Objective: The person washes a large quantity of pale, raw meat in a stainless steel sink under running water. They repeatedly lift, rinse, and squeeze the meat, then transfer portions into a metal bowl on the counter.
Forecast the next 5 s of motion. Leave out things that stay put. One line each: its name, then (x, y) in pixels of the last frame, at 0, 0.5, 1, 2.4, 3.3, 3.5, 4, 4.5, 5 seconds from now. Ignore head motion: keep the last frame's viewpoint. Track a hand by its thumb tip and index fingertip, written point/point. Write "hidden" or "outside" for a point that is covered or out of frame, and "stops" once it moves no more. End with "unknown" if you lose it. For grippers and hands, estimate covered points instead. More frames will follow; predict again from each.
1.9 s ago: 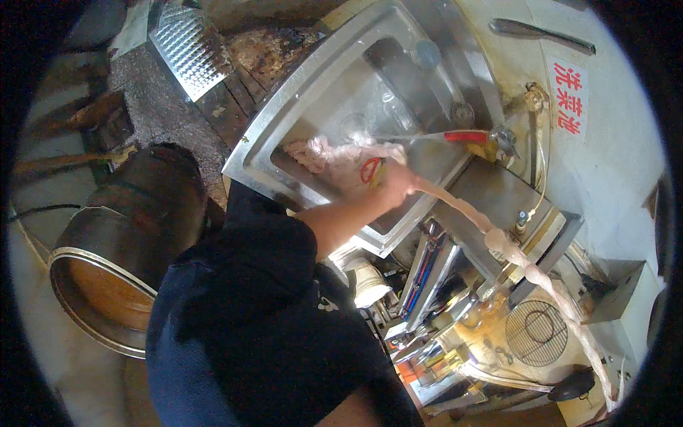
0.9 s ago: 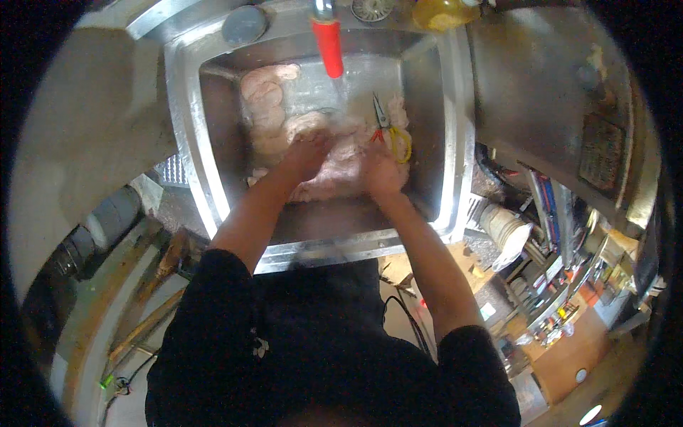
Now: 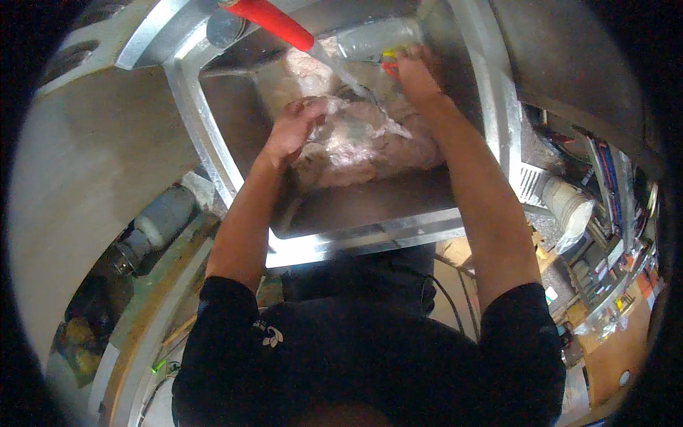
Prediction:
long pale raw intestine: (339, 117) (289, 95) (271, 131) (342, 151) (362, 178) (366, 186) (346, 171) (381, 121) (370, 160)
scissors with red and yellow handles: (391, 62) (394, 47) stops
left hand: (324, 104)/(328, 100) (253, 85)/(255, 67) (250, 130)/(247, 116) (308, 112)/(324, 105) (332, 155)/(362, 162) (343, 130)/(358, 144) (291, 117)/(340, 124) (358, 152)/(351, 138) (358, 144)/(362, 126)
right hand: (388, 70)/(398, 51) (355, 95)/(357, 92) (368, 66)/(362, 48) (357, 176)/(351, 127) (410, 182)/(406, 150) (370, 194)/(375, 163) (353, 176)/(359, 148) (391, 102)/(381, 86) (371, 172)/(355, 143)

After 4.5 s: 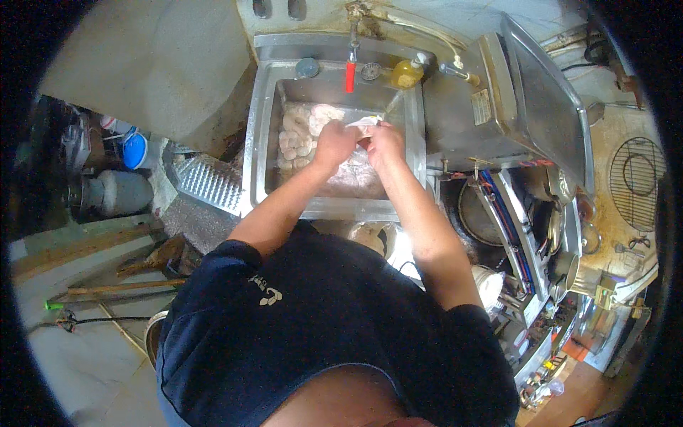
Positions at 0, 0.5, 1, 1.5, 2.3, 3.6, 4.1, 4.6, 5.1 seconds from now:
long pale raw intestine: (363, 130) (355, 142) (359, 143) (359, 140) (348, 137) (332, 151) (338, 132) (350, 131) (354, 139)
metal faucet lever: (353, 46) (353, 46) (353, 46) (353, 46) (353, 46) (353, 46) (363, 50) (379, 48) (379, 48)
left hand: (354, 132)/(347, 135) (349, 138)/(352, 133) (359, 137)/(356, 127) (354, 147)/(358, 136) (341, 131)/(346, 121) (326, 155)/(322, 153) (338, 131)/(339, 126) (348, 133)/(350, 128) (352, 134)/(354, 128)
right hand: (368, 126)/(366, 119) (359, 135)/(355, 127) (364, 134)/(360, 129) (367, 133)/(365, 126) (354, 133)/(354, 119) (336, 150)/(341, 141) (359, 62)/(367, 49) (349, 127)/(354, 127) (357, 142)/(361, 142)

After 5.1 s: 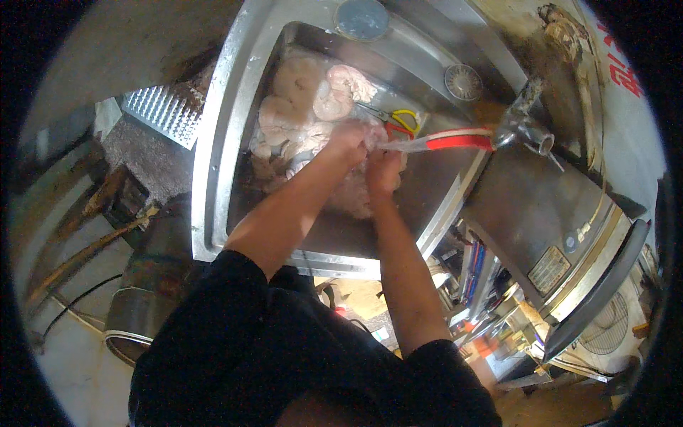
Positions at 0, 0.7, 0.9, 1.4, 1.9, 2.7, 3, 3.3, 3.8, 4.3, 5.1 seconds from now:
long pale raw intestine: (374, 137) (372, 130) (374, 132) (370, 142) (371, 153) (363, 159) (373, 157) (389, 160) (381, 156) (390, 152) (412, 157)
left hand: (374, 131)/(380, 122) (377, 124)/(372, 121) (369, 137)/(367, 131) (370, 148)/(369, 148) (369, 135)/(368, 137) (364, 156)/(356, 154) (368, 136)/(360, 141) (368, 147)/(367, 145) (372, 122)/(377, 123) (383, 127)/(383, 126) (391, 132)/(385, 123)
right hand: (375, 145)/(381, 142) (368, 135)/(373, 130) (374, 131)/(377, 129) (375, 136)/(374, 135) (371, 152)/(381, 147) (373, 149)/(376, 151) (381, 150)/(388, 153) (399, 136)/(385, 140) (395, 137)/(383, 135) (392, 155)/(382, 151) (415, 175)/(416, 154)

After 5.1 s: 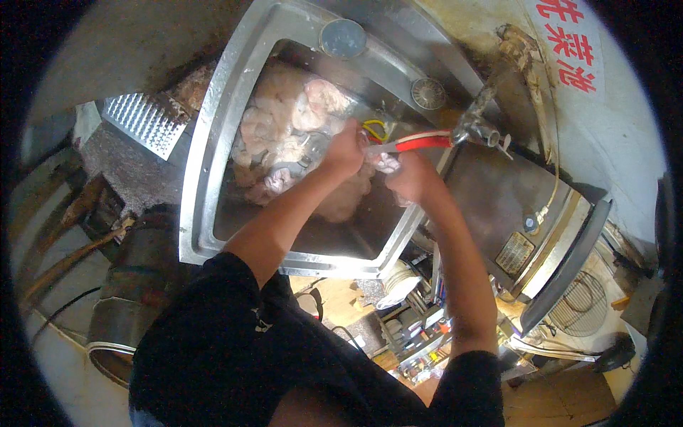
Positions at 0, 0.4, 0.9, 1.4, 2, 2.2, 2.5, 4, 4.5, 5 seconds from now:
long pale raw intestine: (382, 161) (385, 153) (402, 161) (395, 160) (350, 161) (348, 161) (355, 166) (380, 174) (377, 197) (357, 186)
left hand: (363, 140)/(357, 132) (376, 139)/(371, 136) (367, 130)/(364, 129) (375, 135)/(376, 136) (368, 138)/(370, 138) (364, 142)/(363, 138) (354, 140)/(356, 129) (377, 137)/(377, 142) (359, 141)/(360, 149) (332, 154)/(334, 156)
right hand: (386, 177)/(385, 159) (378, 171)/(378, 157) (412, 178)/(410, 156) (403, 172)/(400, 166) (361, 144)/(359, 145) (354, 144)/(357, 143) (363, 151)/(361, 147) (391, 154)/(385, 152) (368, 197)/(369, 193) (361, 185)/(358, 185)

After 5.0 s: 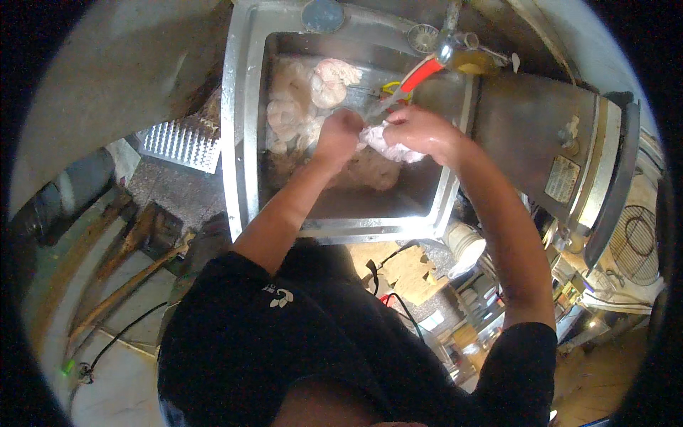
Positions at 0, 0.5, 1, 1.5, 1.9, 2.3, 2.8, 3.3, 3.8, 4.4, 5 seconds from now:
long pale raw intestine: (386, 143) (321, 164) (327, 160) (358, 174) (350, 165) (346, 197) (347, 187) (348, 182) (351, 146) (346, 166) (329, 161)
left hand: (356, 120)/(359, 122) (310, 145)/(302, 140) (308, 147)/(306, 149) (346, 153)/(349, 151) (349, 168)/(347, 164) (330, 163)/(328, 159) (337, 163)/(338, 162) (349, 169)/(346, 168) (347, 164)/(346, 159) (346, 139)/(349, 137) (362, 133)/(359, 131)
right hand: (385, 138)/(385, 140) (335, 175)/(332, 166) (346, 195)/(336, 182) (369, 180)/(363, 169) (348, 171)/(351, 163) (348, 191)/(338, 189) (356, 173)/(345, 172) (341, 172)/(336, 162) (334, 164)/(341, 152) (354, 156)/(346, 147) (330, 129)/(326, 131)

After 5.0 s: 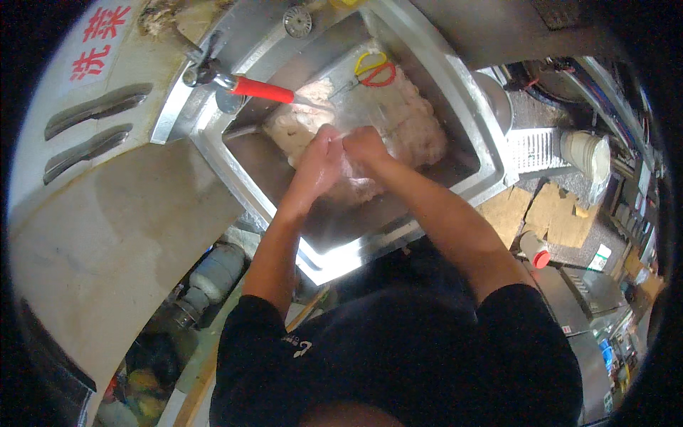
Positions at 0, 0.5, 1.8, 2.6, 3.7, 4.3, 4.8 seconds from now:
long pale raw intestine: (350, 176) (352, 123) (327, 116) (320, 118) (307, 126) (244, 155) (319, 120)
left hand: (341, 141)/(341, 139) (334, 97)/(333, 96) (314, 108)/(314, 100) (308, 105)/(307, 98) (118, 183)/(132, 184) (312, 155)/(308, 144) (313, 160)/(312, 157)
right hand: (340, 145)/(342, 147) (341, 103)/(340, 108) (332, 114)/(332, 105) (321, 109)/(323, 106) (297, 143)/(307, 133) (108, 173)/(138, 185) (289, 116)/(289, 113)

